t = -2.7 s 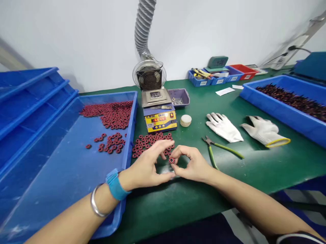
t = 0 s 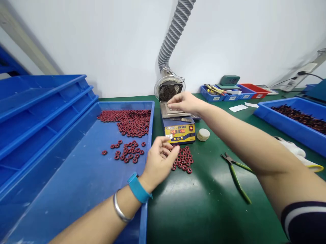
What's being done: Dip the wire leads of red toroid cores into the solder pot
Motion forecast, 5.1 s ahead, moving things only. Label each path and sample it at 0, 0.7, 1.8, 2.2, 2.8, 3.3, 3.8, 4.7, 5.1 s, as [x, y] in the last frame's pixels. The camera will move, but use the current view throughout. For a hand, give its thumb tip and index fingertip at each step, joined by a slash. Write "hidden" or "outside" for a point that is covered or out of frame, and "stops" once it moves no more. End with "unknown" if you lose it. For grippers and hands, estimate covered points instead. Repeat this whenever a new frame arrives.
red toroid core with wire leads: [169, 106] [174, 148] [173, 148] [174, 148] [176, 147] [178, 147] [179, 148] [177, 153] [179, 155]
left hand: [178, 147]/[171, 141] [165, 136]/[161, 153] [167, 146]/[166, 143] [175, 151]/[169, 145] [181, 147]/[171, 146] [182, 149]/[172, 147] [182, 151]/[173, 147] [181, 151]/[175, 154] [183, 154]/[179, 156]
right hand: [168, 107]/[167, 107] [175, 156]/[175, 146] [176, 153]/[177, 147] [175, 154]/[171, 145] [176, 153]/[174, 141] [181, 150]/[181, 149] [181, 149]/[181, 146] [180, 152]/[182, 156] [181, 153]/[181, 156]

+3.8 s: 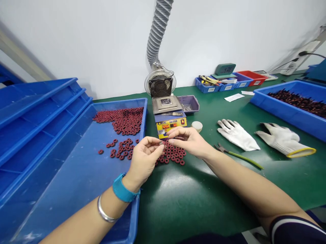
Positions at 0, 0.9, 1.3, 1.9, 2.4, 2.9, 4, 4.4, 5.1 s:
red toroid core with wire leads: [166, 142] [165, 147] [166, 148] [166, 149] [165, 148] [169, 151] [171, 154] [172, 159] [171, 159]
left hand: [168, 145]/[160, 142] [167, 145]/[163, 148] [170, 148]/[167, 150] [172, 148]/[167, 150] [170, 146]/[166, 150] [172, 149]/[168, 153] [177, 152]/[170, 158] [172, 162]/[172, 167] [172, 161]/[171, 166]
right hand: [167, 143]/[169, 140] [167, 146]/[169, 150] [168, 147]/[169, 150] [168, 146]/[169, 148] [174, 145]/[172, 144] [174, 152]/[166, 150] [175, 154]/[171, 153] [175, 159]/[177, 164] [174, 157]/[178, 162]

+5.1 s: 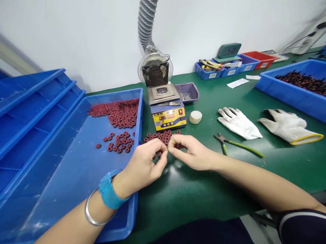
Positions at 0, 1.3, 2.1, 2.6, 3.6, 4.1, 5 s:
red toroid core with wire leads: [167, 152] [163, 150] [165, 150] [164, 150] [165, 149] [165, 148] [164, 142]
left hand: [167, 154]/[166, 159] [166, 148]/[162, 155] [166, 150]/[163, 156] [167, 148]/[163, 155] [168, 150]/[165, 155] [168, 148]/[166, 154] [170, 142]/[168, 135]
right hand: [169, 150]/[173, 154] [170, 150]/[166, 151] [169, 149]/[168, 151] [171, 150]/[167, 150] [167, 149]/[169, 151] [168, 149]/[171, 153] [170, 133]/[174, 138]

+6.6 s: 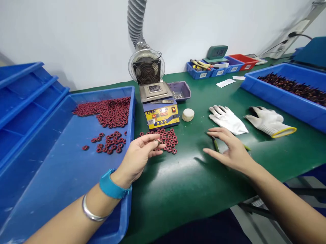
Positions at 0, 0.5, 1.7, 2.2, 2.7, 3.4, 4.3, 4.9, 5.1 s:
red toroid core with wire leads: [158, 142] [165, 151] [168, 154] [167, 154] [167, 155] [168, 157] [165, 151] [163, 143] [162, 142]
green-handled wire cutters: [219, 143] [219, 143] [205, 145] [196, 157] [198, 159] [197, 160] [206, 147] [210, 148] [210, 148]
left hand: [160, 140]/[161, 136] [169, 152]/[169, 144] [173, 155]/[172, 150] [173, 155]/[171, 153] [173, 156]/[171, 154] [173, 157]/[172, 154] [170, 151]/[168, 142] [167, 144]/[157, 134] [166, 142]/[156, 134]
right hand: [205, 150]/[206, 136] [224, 164]/[223, 139] [209, 158]/[193, 146] [204, 169]/[192, 165] [204, 171]/[195, 169] [200, 172]/[192, 170] [211, 155]/[208, 142] [163, 145]/[162, 145] [162, 147]/[161, 145]

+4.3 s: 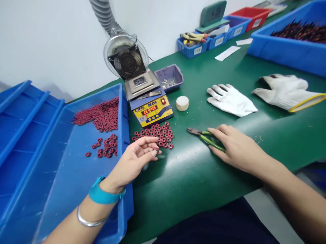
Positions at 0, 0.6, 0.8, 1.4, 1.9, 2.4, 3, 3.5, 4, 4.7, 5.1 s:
red toroid core with wire leads: [155, 150] [149, 144] [147, 143] [136, 70] [138, 70] [139, 72] [122, 79] [149, 149] [101, 152] hidden hidden
left hand: [160, 150]/[159, 139] [150, 145]/[143, 134] [148, 144]/[141, 134] [170, 171]/[165, 144] [169, 175]/[168, 149] [169, 174]/[168, 149] [160, 153]/[157, 142] [151, 150]/[148, 146] [102, 154]/[101, 154] [110, 151]/[104, 151] [154, 146]/[156, 138]
right hand: [211, 145]/[208, 131] [148, 146]/[148, 145] [149, 148]/[148, 146] [136, 68]/[137, 66] [137, 69]/[137, 63] [138, 73]/[138, 65] [117, 83]/[126, 82] [153, 151]/[148, 148] [208, 130]/[206, 116] [173, 151]/[175, 148] [169, 150]/[171, 146]

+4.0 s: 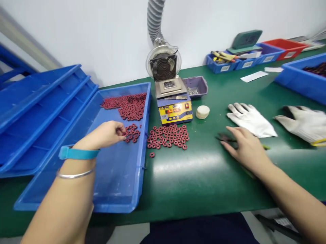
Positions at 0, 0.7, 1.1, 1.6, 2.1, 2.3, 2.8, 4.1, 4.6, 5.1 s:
red toroid core with wire leads: [185, 147] [185, 147] [183, 146] [186, 151] [188, 150] [188, 153] [191, 152] [174, 70] [166, 76] [167, 82]
left hand: [126, 138]/[125, 138] [136, 136]/[130, 135] [174, 141]/[176, 136] [186, 164]/[181, 155] [177, 139]/[175, 142] [186, 150]/[181, 152] [188, 154]/[180, 152] [182, 146]/[177, 149] [183, 149]/[178, 150] [184, 151]/[179, 152]
right hand: [222, 142]/[222, 128] [185, 152]/[187, 150] [182, 150]/[185, 147] [187, 154]/[186, 153] [187, 154]/[188, 152] [187, 157]/[186, 155] [190, 157]/[191, 152] [172, 70]/[176, 72] [167, 75]/[169, 71] [165, 82]/[166, 75]

